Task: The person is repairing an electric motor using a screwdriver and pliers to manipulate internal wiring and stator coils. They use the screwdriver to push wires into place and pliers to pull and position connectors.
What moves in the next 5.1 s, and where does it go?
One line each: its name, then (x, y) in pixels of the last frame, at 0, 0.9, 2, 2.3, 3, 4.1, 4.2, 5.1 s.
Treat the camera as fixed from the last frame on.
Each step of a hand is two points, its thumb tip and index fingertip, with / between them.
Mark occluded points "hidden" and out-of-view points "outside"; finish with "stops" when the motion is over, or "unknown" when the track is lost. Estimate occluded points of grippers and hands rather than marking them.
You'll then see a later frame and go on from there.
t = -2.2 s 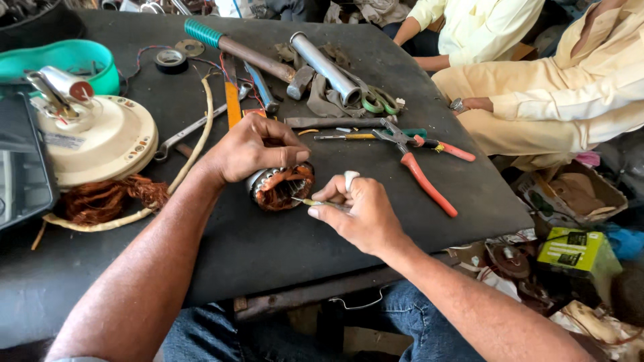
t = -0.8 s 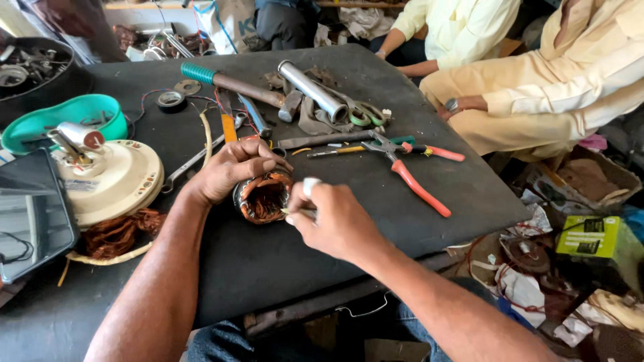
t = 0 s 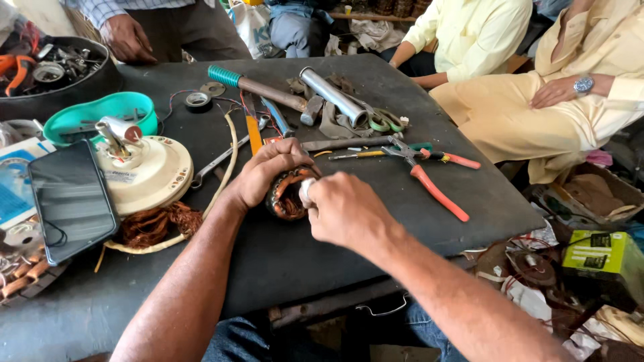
small motor stator with copper coils: (290, 193) (292, 201) (301, 202) (299, 196) (300, 206) stops
red-handled pliers: (423, 165) (423, 165) (423, 165) (423, 165) (424, 166) (369, 248) (368, 246) (361, 249)
left hand: (299, 158)/(302, 166) (299, 173)/(310, 173) (307, 181)/(315, 175) (309, 177)/(317, 175) (314, 189)/(325, 186) (321, 191)/(333, 189) (320, 189)/(332, 189) (309, 179)/(328, 187)
right hand: (317, 208)/(313, 207) (401, 180)/(420, 145) (435, 191)/(493, 157) (450, 173)/(503, 151) (431, 189)/(441, 173) (395, 282)/(374, 271) (397, 278)/(379, 272) (364, 271)/(353, 269)

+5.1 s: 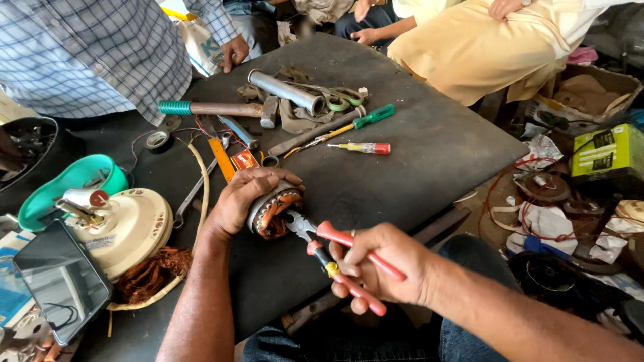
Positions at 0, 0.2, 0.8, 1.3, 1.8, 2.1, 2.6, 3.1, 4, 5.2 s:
small motor stator with copper coils: (275, 211) (276, 215) (271, 214) (281, 199) (282, 194) (281, 209) (287, 210) (286, 212) (286, 212) (292, 207)
red-handled pliers: (328, 243) (319, 250) (320, 247) (325, 218) (322, 223) (340, 236) (353, 242) (397, 172) (384, 169) (366, 163)
left hand: (272, 183)/(296, 184) (275, 186)/(294, 188) (263, 185)/(286, 186) (278, 169)/(291, 174) (278, 166)/(301, 166) (274, 176)/(292, 178) (261, 190)/(276, 183) (260, 187)/(275, 193) (270, 186)/(263, 189) (284, 178)/(297, 187)
right hand: (351, 257)/(340, 258) (338, 288)/(333, 274) (340, 263)/(315, 254) (342, 210)/(327, 205) (358, 239)/(328, 224) (359, 244)/(329, 232) (387, 264)/(359, 241) (412, 193)/(412, 180) (392, 187)/(399, 176) (386, 180)/(389, 171)

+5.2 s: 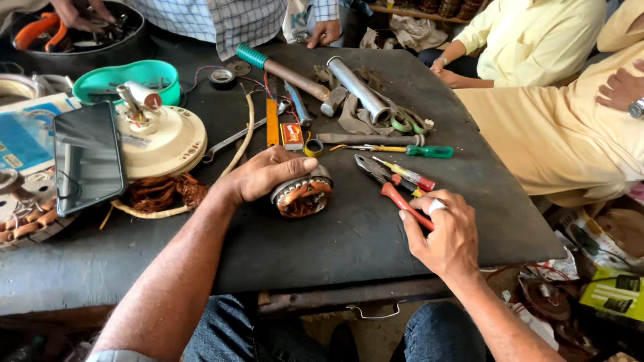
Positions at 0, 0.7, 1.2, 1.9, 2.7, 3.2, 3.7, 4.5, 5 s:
small motor stator with copper coils: (303, 194) (300, 183) (302, 188) (324, 197) (324, 185) (325, 189) (329, 188) (325, 188) (322, 187)
small tester screwdriver with red cap: (406, 174) (406, 174) (406, 174) (431, 180) (383, 224) (369, 210) (364, 210) (352, 203) (351, 204)
left hand: (310, 162)/(316, 178) (304, 162)/(308, 157) (308, 156)/(304, 176) (332, 168)/(335, 162) (346, 167)/(351, 164) (351, 168)/(353, 165) (351, 163)/(353, 163) (345, 160)/(348, 161) (343, 159)/(348, 162)
right hand: (405, 213)/(413, 206) (412, 205)/(430, 187) (418, 187)/(432, 169) (440, 185)/(449, 188) (370, 222)/(374, 208) (361, 209)/(362, 202) (349, 206)/(358, 205) (358, 201)/(362, 203) (357, 200)/(365, 207)

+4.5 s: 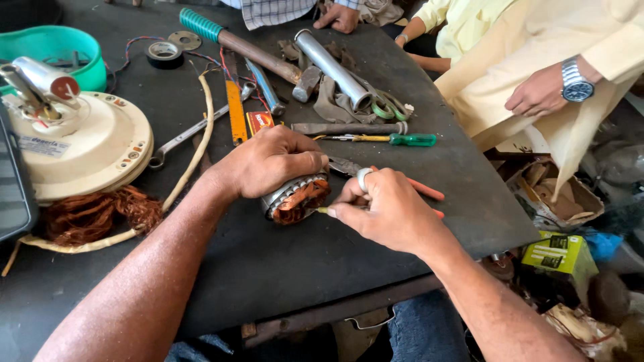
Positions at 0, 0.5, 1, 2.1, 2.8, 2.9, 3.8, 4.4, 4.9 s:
small tester screwdriver with red cap: (326, 210) (327, 211) (327, 215) (335, 220) (320, 218) (315, 217) (331, 225) (341, 229) (335, 232)
left hand: (320, 163)/(321, 162) (316, 162)/(321, 164) (315, 165)/(320, 165) (311, 167)/(323, 169) (313, 168)/(323, 170) (312, 168)/(323, 169) (305, 168)/(319, 171) (301, 170)/(317, 173) (307, 172)/(320, 174)
right hand: (336, 211)/(340, 212) (334, 210)/(343, 217) (336, 212)/(341, 221) (336, 221)/(339, 221) (320, 226)/(335, 228) (317, 228)/(335, 230) (326, 223)/(336, 224) (339, 232)/(344, 233) (334, 229)/(338, 231)

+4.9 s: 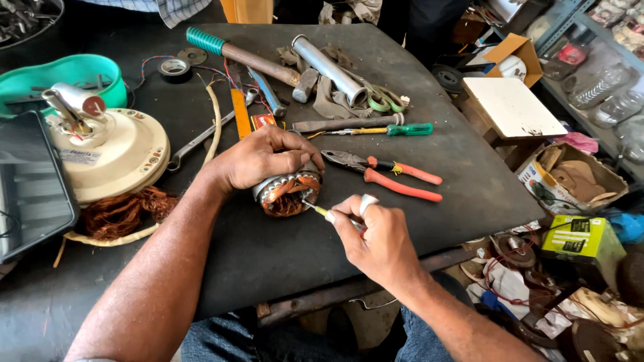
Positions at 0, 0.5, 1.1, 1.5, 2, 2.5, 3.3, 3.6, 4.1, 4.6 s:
small motor stator with copper coils: (288, 192) (288, 190) (289, 191) (284, 188) (286, 190) (290, 190) (291, 196) (290, 197) (287, 200) (292, 221)
small tester screwdriver with red cap: (334, 216) (329, 210) (327, 211) (326, 212) (321, 213) (295, 205) (384, 163) (373, 147) stops
left hand: (305, 163)/(318, 165) (305, 164)/(319, 166) (305, 162)/(319, 167) (296, 154)/(312, 161) (299, 153)/(311, 163) (308, 155)/(317, 165) (304, 165)/(305, 165) (301, 167)/(305, 170) (305, 167)/(292, 182) (280, 197)/(279, 200)
right hand: (333, 213)/(337, 216) (328, 207)/(337, 211) (332, 206)/(340, 217) (331, 201)/(335, 211) (324, 200)/(330, 210) (307, 203)/(316, 207) (391, 167)/(390, 154) (382, 168)/(390, 146) (386, 186)/(384, 177) (309, 266)/(314, 223)

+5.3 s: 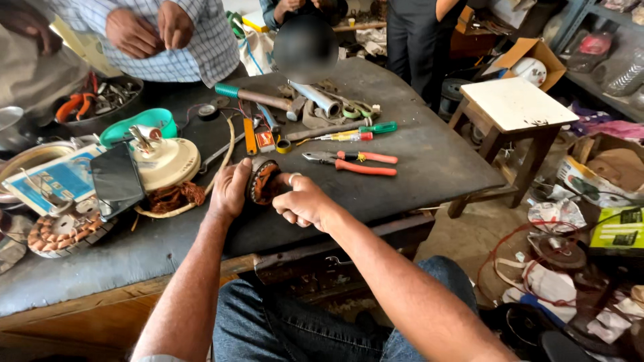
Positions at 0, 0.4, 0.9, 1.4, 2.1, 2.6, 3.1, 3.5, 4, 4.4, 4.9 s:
left hand: (246, 160)/(256, 172) (245, 160)/(255, 171) (244, 162)/(255, 175) (243, 162)/(255, 169) (242, 161)/(259, 167) (241, 161)/(256, 167) (242, 158)/(254, 171) (241, 159)/(255, 170) (241, 158)/(253, 169) (241, 158)/(251, 161) (245, 169)/(249, 156)
right hand: (278, 205)/(267, 189) (271, 212)/(272, 184) (277, 207)/(262, 193) (282, 209)/(284, 178) (274, 209)/(275, 178) (284, 199)/(280, 177) (282, 193)/(277, 182) (281, 194)/(267, 187) (272, 202)/(268, 185) (265, 207)/(257, 191) (265, 210)/(267, 181)

